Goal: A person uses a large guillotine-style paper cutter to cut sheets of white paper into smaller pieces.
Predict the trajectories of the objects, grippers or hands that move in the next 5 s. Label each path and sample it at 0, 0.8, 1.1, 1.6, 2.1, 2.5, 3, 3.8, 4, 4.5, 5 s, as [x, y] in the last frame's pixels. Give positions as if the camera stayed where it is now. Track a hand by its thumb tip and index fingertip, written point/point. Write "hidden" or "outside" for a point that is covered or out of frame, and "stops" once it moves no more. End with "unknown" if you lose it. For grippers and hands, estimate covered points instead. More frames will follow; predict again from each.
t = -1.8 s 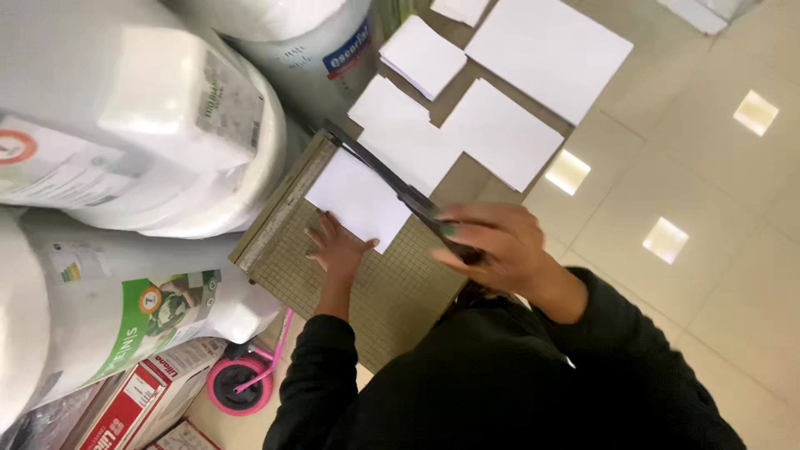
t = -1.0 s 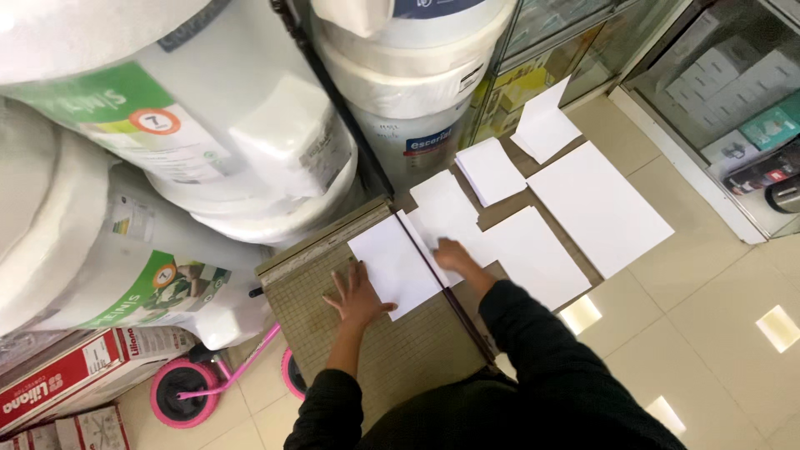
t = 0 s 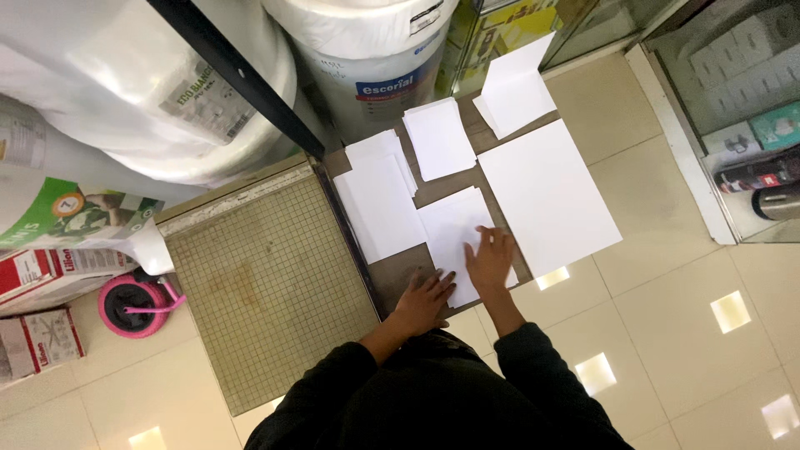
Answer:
white half-size paper sheets: [378, 212] [374, 204] [419, 190] [456, 244] [462, 243] [462, 243] [455, 241] [454, 241] [457, 240] [450, 236] [450, 236]
white half-size paper sheets: [460, 244] [428, 263] [428, 263] hidden hidden hidden hidden hidden hidden hidden hidden
left hand: [450, 325]/[456, 285] [438, 319]/[440, 289] [437, 315]/[450, 282] [447, 280]/[430, 270] [455, 199]/[442, 190] [459, 202]/[445, 196] [465, 221]/[447, 194] [461, 247]/[419, 241] [464, 246]/[423, 235] [526, 233]/[516, 218] [539, 232]/[523, 236]
right hand: [471, 244]/[483, 230] [392, 205]/[407, 190] [447, 194]/[462, 184] [486, 254]/[500, 246] [489, 289]/[489, 243] [485, 284]/[486, 245] [485, 278]/[482, 246] [481, 273]/[489, 241] [501, 255]/[509, 230] [579, 229]/[602, 216] [580, 237]/[601, 226]

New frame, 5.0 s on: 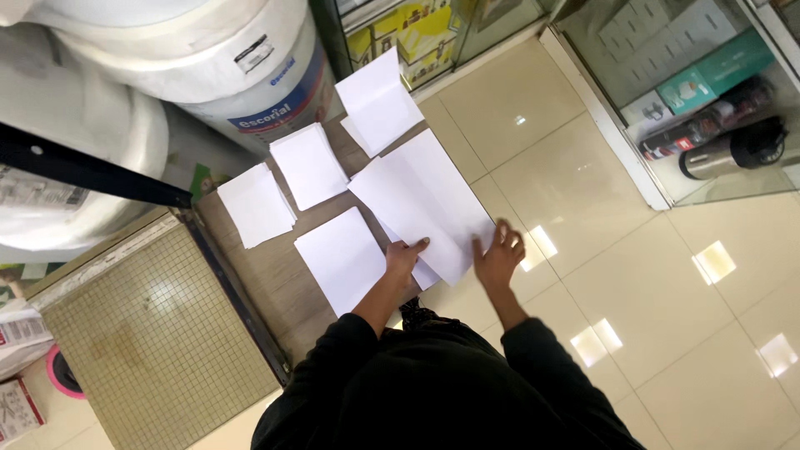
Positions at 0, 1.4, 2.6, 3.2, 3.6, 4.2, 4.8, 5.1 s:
bunch of white paper sheets: [425, 204] [416, 211] [420, 218] [240, 279] [139, 346] [142, 362] [155, 354] [180, 313]
left hand: [433, 241]/[423, 246] [445, 243]/[428, 237] [431, 237]/[414, 214] [169, 328]/[157, 328] [52, 427]/[34, 439] [74, 415]/[54, 420] [90, 397]/[96, 401] [114, 342]/[118, 349]
right hand: [467, 242]/[483, 229] [439, 282]/[435, 272] [472, 255]/[461, 235] [305, 250]/[296, 216] [207, 305]/[203, 282] [184, 338]/[181, 331] [258, 317]/[254, 295] [268, 288]/[282, 273]

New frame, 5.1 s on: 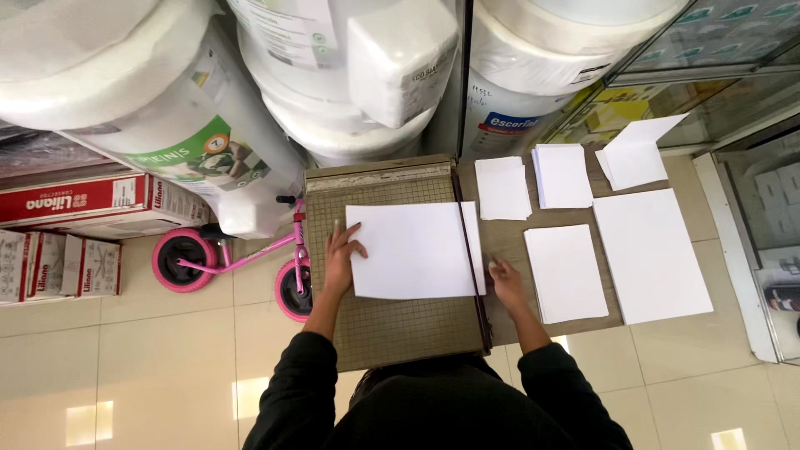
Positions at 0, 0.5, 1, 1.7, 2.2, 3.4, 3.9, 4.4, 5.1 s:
black paper cutter blade arm: [465, 75] [465, 75] [465, 75] [465, 75] [465, 75] [513, 277] [480, 273] [503, 274] [478, 35]
bunch of white paper sheets: [415, 250] [461, 223] [458, 224] [459, 224] [455, 224] [439, 234] stops
left hand: [362, 249]/[362, 257] [392, 224]/[403, 219] [409, 253]/[399, 209] [410, 253]/[401, 209] [408, 249]/[400, 204] [415, 255]/[405, 212] [417, 258]/[404, 212] [418, 253]/[405, 210] [413, 249]/[404, 208]
right hand: [491, 263]/[496, 257] [523, 240]/[526, 228] [522, 236]/[524, 223] [522, 234]/[523, 222] [500, 77]/[508, 61] [506, 343]/[525, 327] [499, 397]/[511, 392] [505, 338]/[515, 339] [481, 21]/outside

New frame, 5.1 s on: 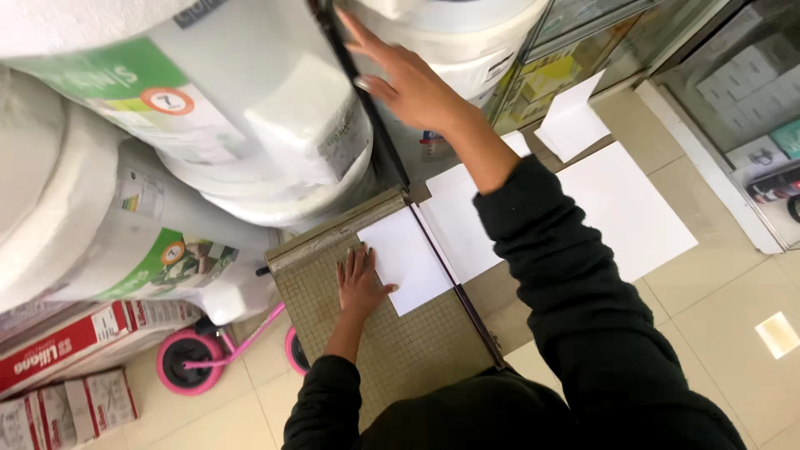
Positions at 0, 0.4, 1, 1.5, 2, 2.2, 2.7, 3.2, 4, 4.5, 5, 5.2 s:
bunch of white paper sheets: [410, 259] [424, 260] [471, 231] [475, 229] [479, 222] [511, 229] [555, 262] stops
left hand: [394, 286]/[372, 249] [416, 290]/[390, 249] [506, 258]/[466, 244] [510, 262]/[469, 248] [516, 265]/[476, 238] [510, 261]/[470, 237] [552, 272]/[514, 266] [533, 238]/[506, 222] [550, 221]/[528, 217] [623, 239]/[618, 232] [650, 237]/[634, 237] [642, 242]/[627, 243]
right hand: [360, 78]/[345, 10] [450, 250]/[452, 244] [501, 233]/[505, 230] [494, 229]/[500, 225] [497, 226]/[500, 213] [527, 229]/[529, 214] [576, 260]/[585, 244] [612, 272]/[625, 275] [578, 292]/[573, 303] [660, 246]/[685, 229] [678, 252]/[680, 256] [673, 257]/[680, 258]

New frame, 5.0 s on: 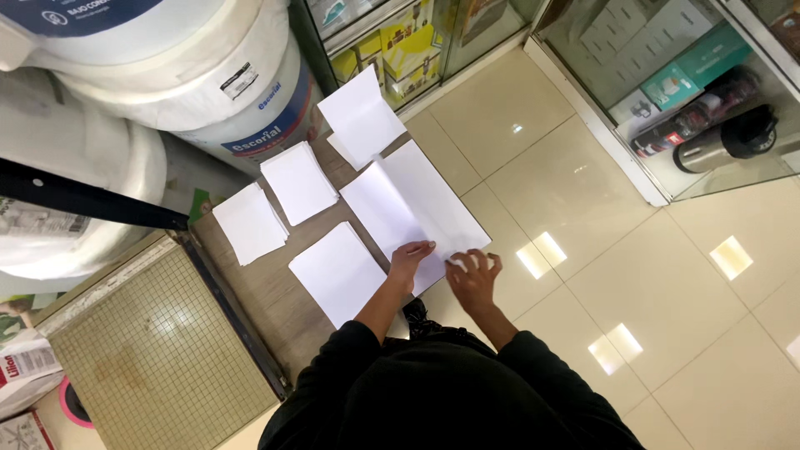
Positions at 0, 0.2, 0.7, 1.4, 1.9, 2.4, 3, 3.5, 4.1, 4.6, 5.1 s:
bunch of white paper sheets: [402, 212] [403, 214] [410, 213] [389, 210] [269, 261] [150, 401] [196, 318] [203, 287] stops
left hand: [436, 241]/[431, 240] [436, 244]/[428, 245] [441, 245]/[431, 244] [413, 224]/[411, 225] [176, 314]/[118, 304] outside/[50, 443] [135, 355]/[127, 346] [159, 345]/[130, 310] [170, 356]/[139, 308] [168, 355]/[135, 307] [165, 360]/[126, 307]
right hand: [452, 258]/[452, 262] [446, 264]/[450, 266] [444, 259]/[447, 235] [423, 273]/[447, 222] [341, 228]/[339, 213] [203, 343]/[212, 322] [256, 297]/[276, 279] [272, 265]/[279, 246] [275, 262]/[285, 243] stops

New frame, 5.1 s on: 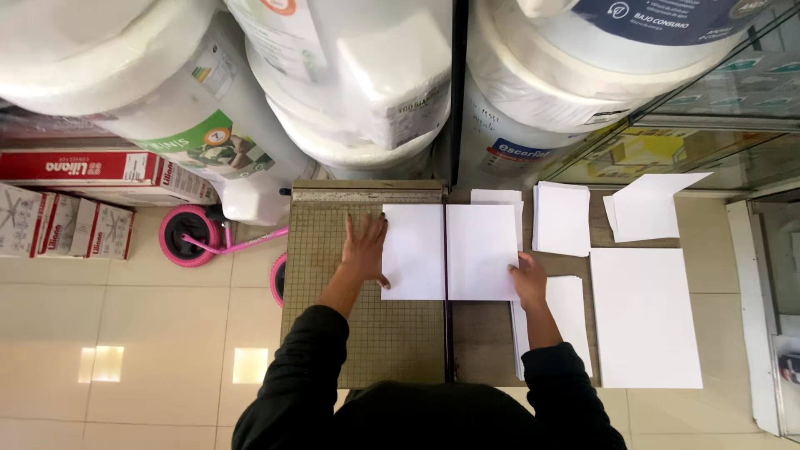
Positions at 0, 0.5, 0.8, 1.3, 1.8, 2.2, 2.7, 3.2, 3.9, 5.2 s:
black paper cutter blade arm: [458, 87] [458, 87] [469, 81] [460, 304] [452, 307] [460, 336] [454, 92] stops
bunch of white paper sheets: [449, 251] [444, 254] [440, 254] [426, 263] [424, 264] [422, 261] [422, 259] [423, 255] [478, 256] [549, 333]
left hand: [391, 289]/[387, 225] [390, 287]/[387, 219] [391, 290]/[392, 225] [392, 301]/[393, 233] [396, 299]/[391, 233] [397, 295]/[389, 231] [392, 293]/[388, 225] [390, 297]/[389, 227] [461, 297]/[437, 248] [550, 376]/[558, 343]
right hand: [508, 265]/[518, 251] outside outside [448, 417]/[489, 409] [455, 441]/[472, 439] [455, 439]/[479, 440] [426, 35]/outside [465, 236]/[483, 225] [503, 273]/[517, 267] [589, 353]/[597, 348]

